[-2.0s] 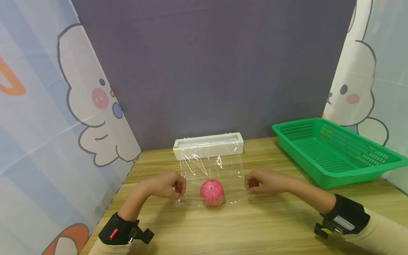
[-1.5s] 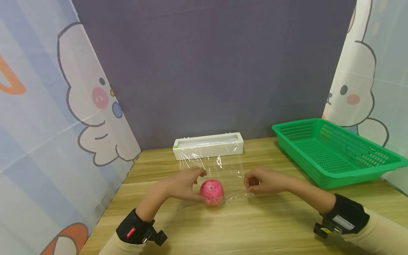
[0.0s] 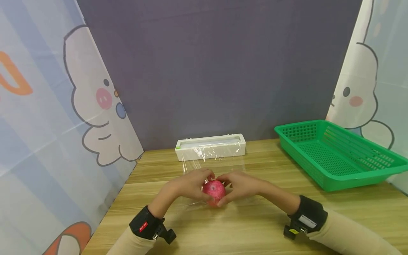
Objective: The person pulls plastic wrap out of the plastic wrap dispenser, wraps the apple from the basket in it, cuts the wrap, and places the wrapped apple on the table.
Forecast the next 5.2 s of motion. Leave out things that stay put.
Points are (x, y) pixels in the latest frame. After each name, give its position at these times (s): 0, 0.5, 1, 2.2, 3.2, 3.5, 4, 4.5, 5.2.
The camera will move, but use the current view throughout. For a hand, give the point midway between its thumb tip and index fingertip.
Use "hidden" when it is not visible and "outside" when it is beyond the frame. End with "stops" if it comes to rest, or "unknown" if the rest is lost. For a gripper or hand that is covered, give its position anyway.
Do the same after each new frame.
red apple: (215, 193) (214, 192) (213, 190) (212, 186) (212, 181) (211, 180) (210, 179) stops
clear plastic wrap sheet: (215, 176) (215, 175) (214, 174) (213, 172) (212, 170) (212, 169) stops
left hand: (213, 195) (211, 193) (210, 190) (206, 192) (210, 185) (209, 183) (208, 182) (207, 179) (207, 176)
right hand: (216, 198) (217, 196) (216, 192) (215, 185) (218, 175) (215, 169) (210, 176) (209, 182) (209, 181)

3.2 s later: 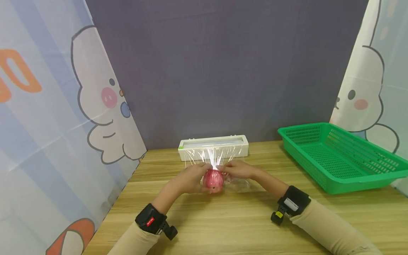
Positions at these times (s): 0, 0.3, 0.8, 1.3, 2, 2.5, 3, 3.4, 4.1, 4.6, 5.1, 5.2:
red apple: (214, 181) (213, 180) (213, 179) (212, 178) (212, 177) (212, 174) (212, 172) (212, 170) (212, 168) stops
clear plastic wrap sheet: (215, 170) (214, 169) (213, 168) (213, 167) (212, 167) (213, 165) (212, 165) (212, 164) stops
left hand: (212, 185) (211, 183) (210, 182) (209, 179) (209, 176) (209, 175) (209, 173) (207, 172) (208, 170) (211, 170) stops
right hand: (221, 175) (217, 169) (212, 176) (211, 182) (211, 181) (212, 177) (212, 174) (213, 171) (213, 168) (214, 166) stops

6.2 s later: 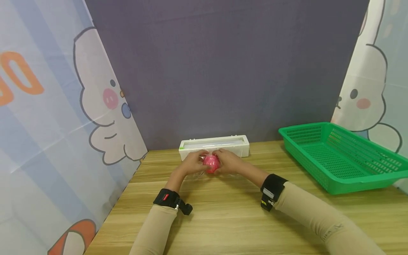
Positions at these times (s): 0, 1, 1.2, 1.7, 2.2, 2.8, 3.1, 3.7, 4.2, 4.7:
left hand: (209, 163) (190, 151) (185, 150) stops
right hand: (213, 166) (214, 162) (214, 161) (214, 162) (214, 162) (212, 162) (211, 161) (206, 151) (195, 146) (188, 144)

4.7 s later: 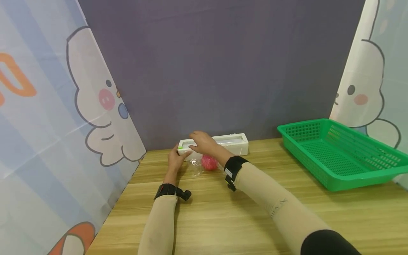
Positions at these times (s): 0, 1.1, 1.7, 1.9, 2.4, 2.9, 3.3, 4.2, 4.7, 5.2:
right hand: (186, 144) (178, 148) (176, 149) (177, 149) (179, 148) (180, 149) (182, 149) (187, 148) (190, 149) (191, 149)

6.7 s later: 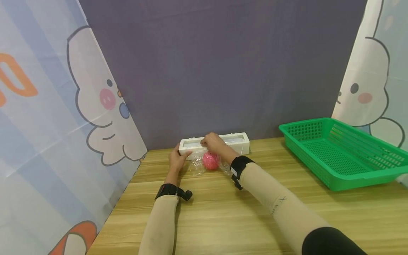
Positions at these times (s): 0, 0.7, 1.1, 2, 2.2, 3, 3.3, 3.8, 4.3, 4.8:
right hand: (202, 147) (209, 146) (211, 146) (215, 146) (216, 146) (221, 144) (224, 144) (228, 143) (231, 143) (234, 142)

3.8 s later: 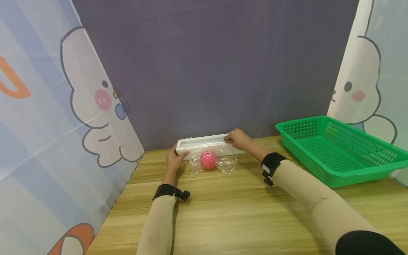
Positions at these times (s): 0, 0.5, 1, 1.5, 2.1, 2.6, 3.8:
left hand: (182, 148) (183, 149) (182, 148) (182, 148) (182, 148) (182, 149) (176, 143)
right hand: (226, 142) (228, 142) (231, 142) (237, 141) (239, 140) stops

